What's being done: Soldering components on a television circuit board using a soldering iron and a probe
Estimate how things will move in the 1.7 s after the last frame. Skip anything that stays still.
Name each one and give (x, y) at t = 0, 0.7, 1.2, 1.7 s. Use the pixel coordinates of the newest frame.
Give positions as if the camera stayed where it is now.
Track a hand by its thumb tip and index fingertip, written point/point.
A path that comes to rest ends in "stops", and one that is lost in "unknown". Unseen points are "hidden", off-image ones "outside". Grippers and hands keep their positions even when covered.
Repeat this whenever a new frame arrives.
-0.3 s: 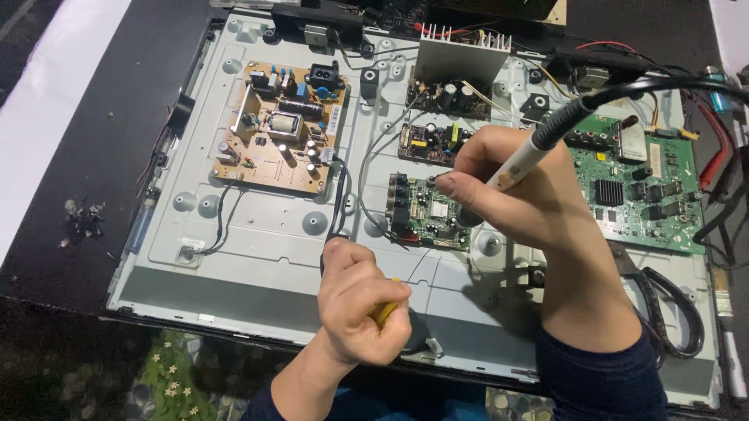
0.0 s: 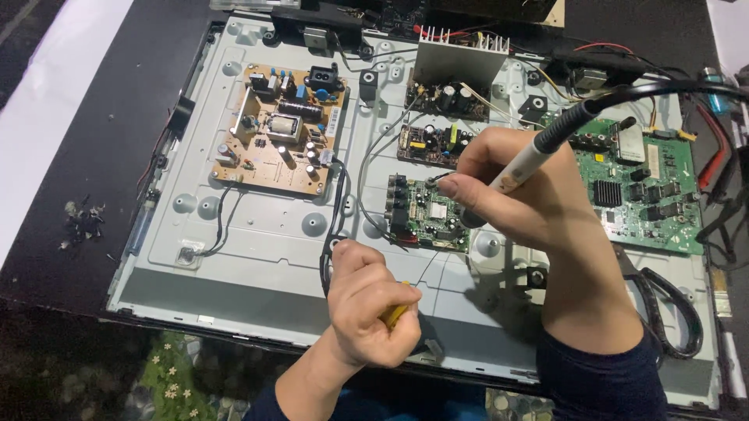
white and black soldering iron: (522, 165) (508, 170) (605, 163) outside
yellow spool of solder wire: (396, 312) (396, 312) (419, 310) (425, 285)
left hand: (400, 298)/(411, 297) (402, 301)/(410, 297) (416, 309)/(412, 298) (423, 285)/(425, 274)
right hand: (442, 183)/(468, 190) (435, 185)/(462, 191) (510, 186)/(521, 190) outside

